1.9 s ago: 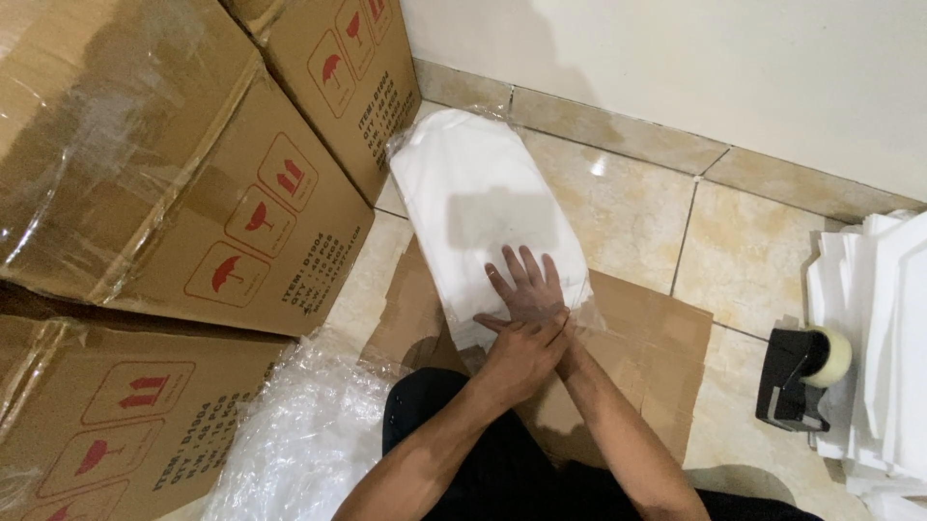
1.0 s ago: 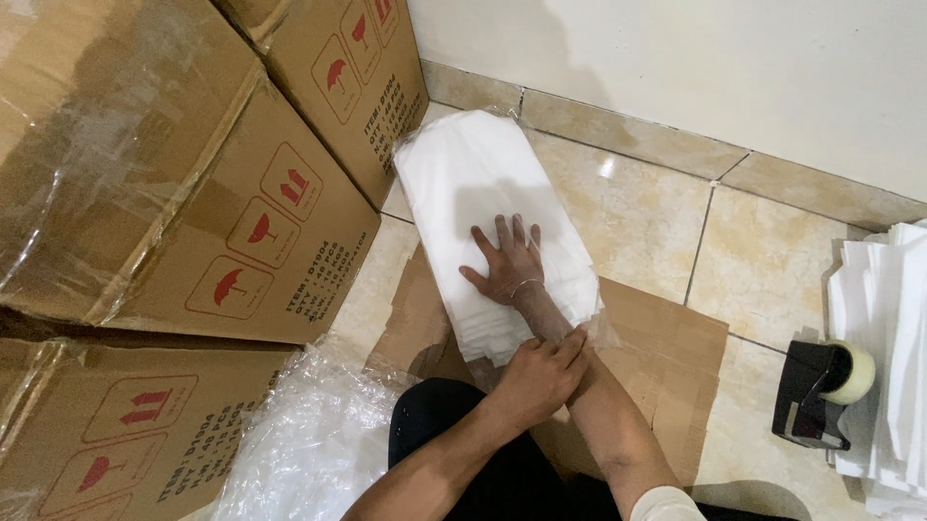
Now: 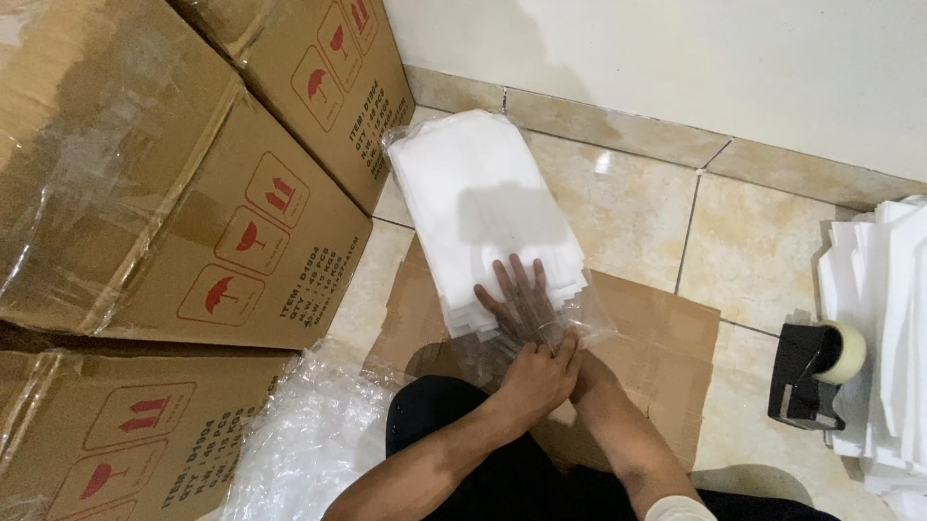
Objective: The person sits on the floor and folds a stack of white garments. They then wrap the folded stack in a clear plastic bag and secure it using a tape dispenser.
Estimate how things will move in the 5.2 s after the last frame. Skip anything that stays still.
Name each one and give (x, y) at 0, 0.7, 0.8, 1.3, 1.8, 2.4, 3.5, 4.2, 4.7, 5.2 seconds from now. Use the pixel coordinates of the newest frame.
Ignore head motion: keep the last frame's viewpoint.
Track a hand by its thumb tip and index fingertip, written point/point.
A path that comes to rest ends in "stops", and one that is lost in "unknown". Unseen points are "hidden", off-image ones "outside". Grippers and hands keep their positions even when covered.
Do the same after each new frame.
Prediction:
stack of white fabric in clear plastic bag: (485, 221) (590, 268) (615, 267) (623, 277) (629, 260) (620, 259) (613, 265) (615, 265) (602, 255) (604, 242)
left hand: (568, 366)/(577, 345) (624, 460)/(649, 447) (628, 459)/(649, 451) (583, 412)/(588, 404) (544, 364)/(544, 355) (522, 395)/(520, 399) (652, 395)/(645, 370) (591, 412)/(603, 398) (582, 376)/(597, 365) (582, 361)/(591, 346)
right hand: (493, 301)/(472, 288) (547, 358)/(543, 335) (563, 364)/(550, 325) (567, 361)/(554, 350) (577, 340)/(561, 321) (581, 348)/(562, 325) (560, 390)/(555, 380) (605, 458)/(607, 440) (614, 411)/(614, 390) (625, 395)/(627, 370)

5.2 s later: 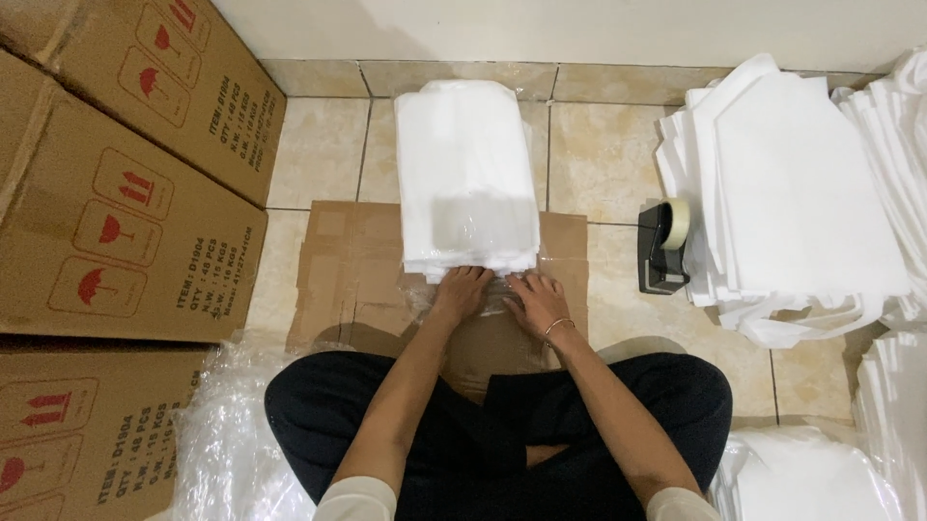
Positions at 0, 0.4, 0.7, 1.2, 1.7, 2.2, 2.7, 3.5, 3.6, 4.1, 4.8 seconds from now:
left hand: (480, 290)/(487, 276) (492, 278)/(505, 260) (472, 286)/(471, 259) (432, 278)/(403, 247) (416, 288)/(399, 261) (482, 287)/(481, 273) (478, 298)/(475, 270) (462, 275)/(470, 264) (465, 273)/(472, 263) (459, 283)/(469, 265) (405, 286)/(404, 289)
right hand: (510, 304)/(508, 283) (511, 262)/(550, 224) (516, 258)/(548, 225) (522, 274)/(550, 239) (523, 263)/(544, 245) (516, 278)/(540, 244) (547, 298)/(539, 291) (538, 259)/(536, 240) (537, 257)/(534, 247) (525, 236)/(524, 235) (540, 230)/(538, 231)

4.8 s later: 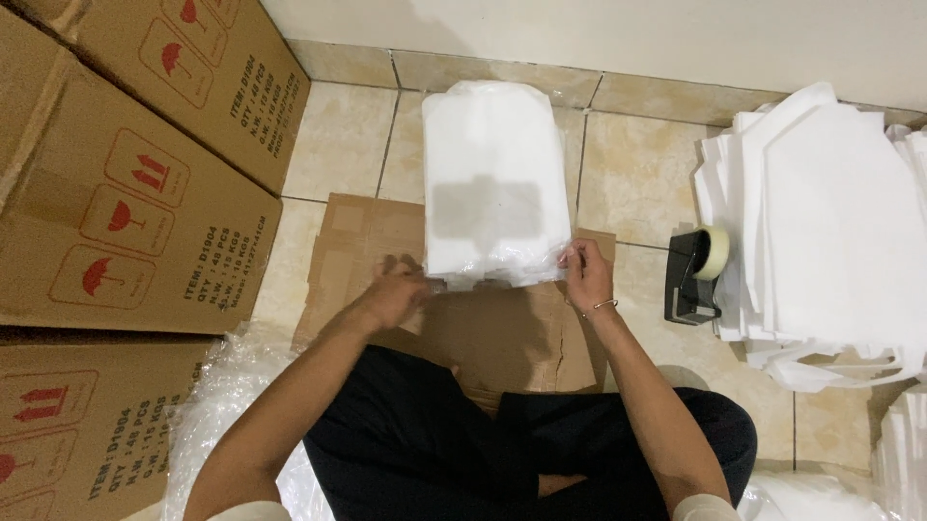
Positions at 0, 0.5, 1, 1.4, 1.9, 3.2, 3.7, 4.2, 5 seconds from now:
stack of white fabric in clear plastic bag: (495, 184) (495, 184) (497, 184) (497, 185) (573, 218) (605, 213) (607, 203) stops
left hand: (425, 295)/(424, 297) (446, 307)/(438, 291) (437, 260)/(431, 273) (432, 246)/(432, 260) (493, 262)/(500, 262) (521, 259)/(518, 260) (513, 249)/(515, 254) (563, 291)/(561, 263) (565, 261)/(553, 255)
right hand: (573, 249)/(570, 249) (573, 254)/(570, 253) (574, 250)/(571, 249) (574, 251)/(569, 249) (639, 291)/(634, 290) (671, 294)/(663, 293) (672, 289)/(664, 288) (668, 288)/(660, 287) (626, 284)/(633, 285)

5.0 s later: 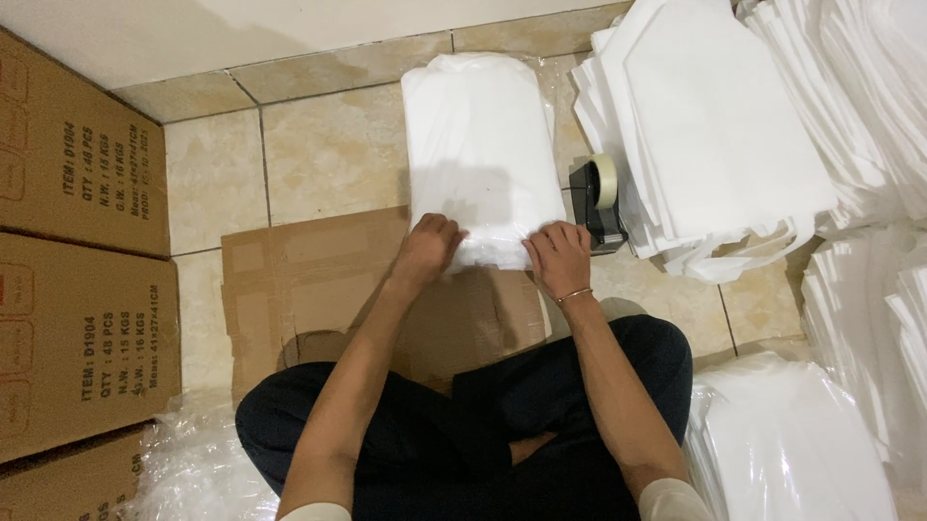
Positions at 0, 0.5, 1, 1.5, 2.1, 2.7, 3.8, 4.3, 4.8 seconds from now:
left hand: (463, 236)/(452, 234) (455, 250)/(445, 245) (453, 228)/(444, 238) (453, 217)/(442, 228) (444, 214)/(436, 215) (440, 210)/(426, 213) (498, 263)/(514, 209) (513, 240)/(513, 205) (514, 235)/(517, 204)
right hand: (526, 241)/(534, 240) (531, 231)/(537, 235) (536, 223)/(540, 225) (534, 216)/(539, 216) (533, 215)/(547, 213) (532, 213)/(546, 214) (559, 203)/(567, 204) (570, 220)/(575, 224) (619, 228)/(624, 226)

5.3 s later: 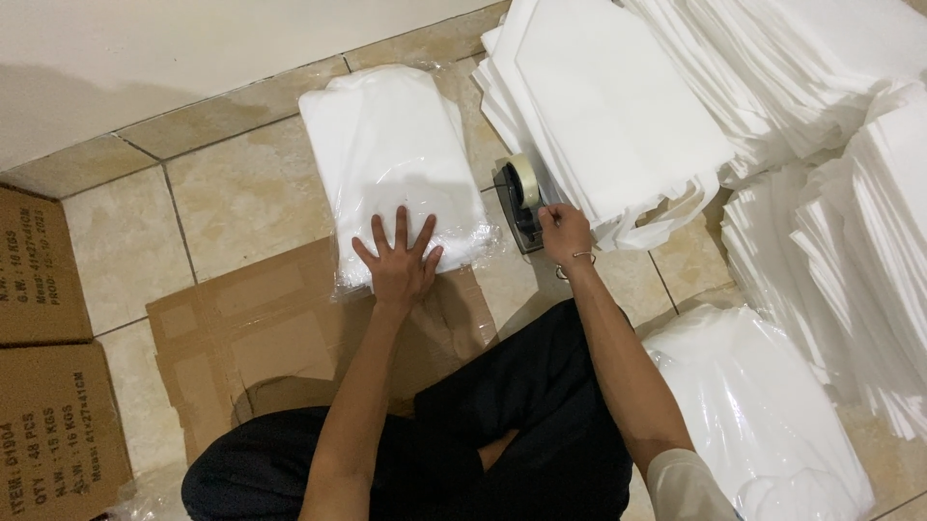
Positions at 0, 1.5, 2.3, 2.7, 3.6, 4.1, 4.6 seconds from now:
black tape dispenser with tape roll: (519, 201) (506, 194) (507, 187) stops
right hand: (545, 210)/(545, 215) (524, 230)/(544, 217) (535, 216)/(531, 219) (534, 223)/(535, 226) (538, 227)/(535, 229) (531, 232)/(531, 239) (531, 230)/(531, 239)

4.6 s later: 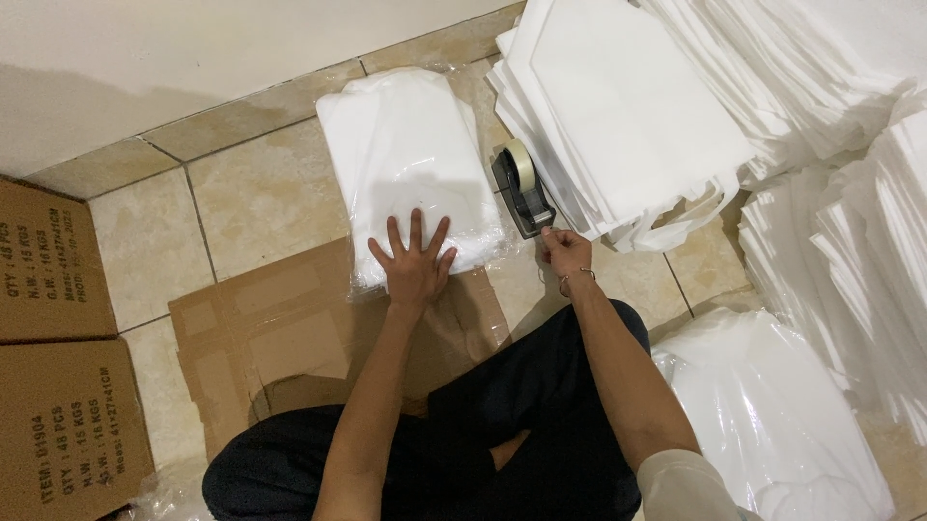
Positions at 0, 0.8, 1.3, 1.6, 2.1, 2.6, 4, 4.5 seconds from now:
strip of clear tape: (545, 226) (549, 237) (523, 236) (519, 233) (517, 238) (500, 230) (487, 221) (487, 220)
right hand: (544, 229)/(545, 238) (544, 242)/(552, 234) (525, 236)/(523, 231) (522, 234)/(522, 227) (518, 242)/(521, 225) (498, 232)/(497, 228) (486, 233)/(487, 210) (485, 229)/(487, 212)

